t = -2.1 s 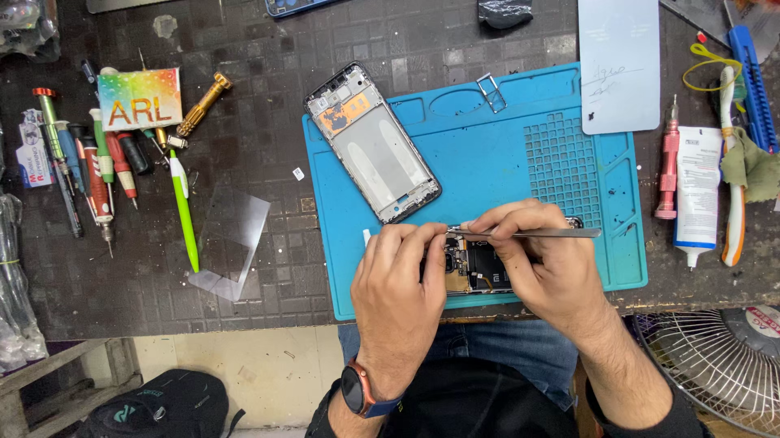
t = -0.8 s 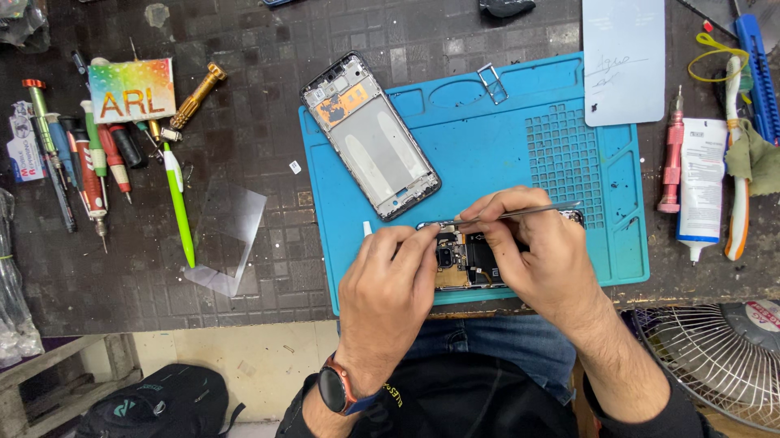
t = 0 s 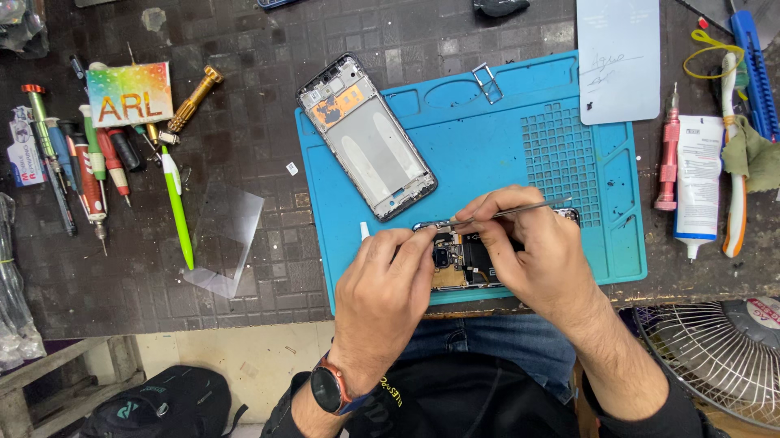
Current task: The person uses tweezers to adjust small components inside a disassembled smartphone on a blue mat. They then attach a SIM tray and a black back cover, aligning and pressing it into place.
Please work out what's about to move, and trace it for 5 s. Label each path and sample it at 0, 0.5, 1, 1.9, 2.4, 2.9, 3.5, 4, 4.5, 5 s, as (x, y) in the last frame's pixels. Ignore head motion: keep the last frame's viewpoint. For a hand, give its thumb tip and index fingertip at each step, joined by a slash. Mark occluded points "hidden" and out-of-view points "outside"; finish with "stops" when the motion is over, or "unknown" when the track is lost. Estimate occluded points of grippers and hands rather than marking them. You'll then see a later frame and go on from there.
metal tweezers: (505, 213) (504, 211) (505, 225) stops
left hand: (427, 253)/(429, 226) (425, 259)/(435, 223) (425, 266)/(433, 224) (423, 260)/(431, 227) (412, 266)/(428, 224) stops

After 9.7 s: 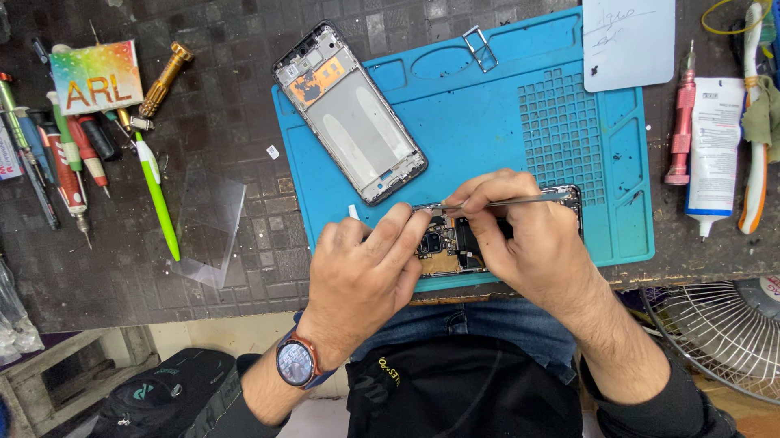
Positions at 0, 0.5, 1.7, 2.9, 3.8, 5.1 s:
right hand: (466, 203)/(479, 195) (470, 202)/(478, 195) (470, 199)/(478, 195) (472, 201)/(482, 192) (472, 202)/(482, 194) (464, 216)/(467, 208)

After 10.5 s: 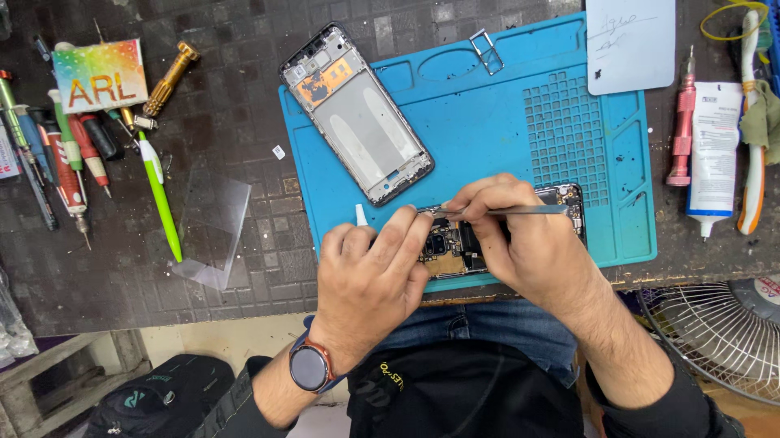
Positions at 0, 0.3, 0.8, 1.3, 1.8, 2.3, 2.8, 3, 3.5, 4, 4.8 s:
metal tweezers: (501, 212) (503, 212) (499, 215) (513, 210) (508, 211) (536, 194) (539, 191) (516, 213) (502, 216) stops
right hand: (469, 208)/(476, 205) (471, 211)/(477, 206) (470, 212)/(474, 206) (480, 204)/(488, 202) (475, 209)/(483, 203) (504, 200)/(513, 185) (503, 199)/(512, 182) (481, 219)/(494, 206) (474, 217)/(482, 206) (472, 212)/(480, 206) (473, 211)/(481, 203)

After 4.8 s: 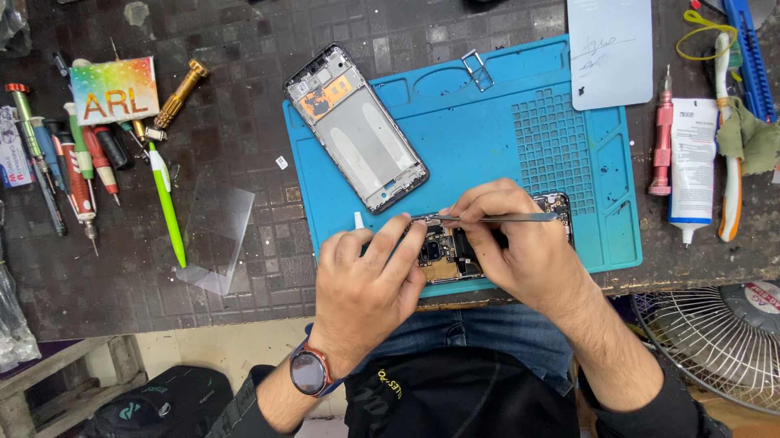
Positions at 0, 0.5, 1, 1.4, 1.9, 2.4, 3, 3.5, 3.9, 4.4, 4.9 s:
metal tweezers: (491, 218) (490, 219) (491, 217) (493, 218) (491, 218) (506, 209) (521, 204) (514, 208) (513, 207) (497, 213) (505, 207)
right hand: (464, 218)/(472, 210) (462, 218)/(470, 212) (464, 219)/(470, 211) (464, 218)/(472, 212) (463, 220)/(468, 212) (478, 211)/(484, 201) (483, 212)/(505, 195) (475, 211)/(496, 199) (475, 210)/(496, 198) (460, 215)/(470, 208) (460, 211)/(471, 206)

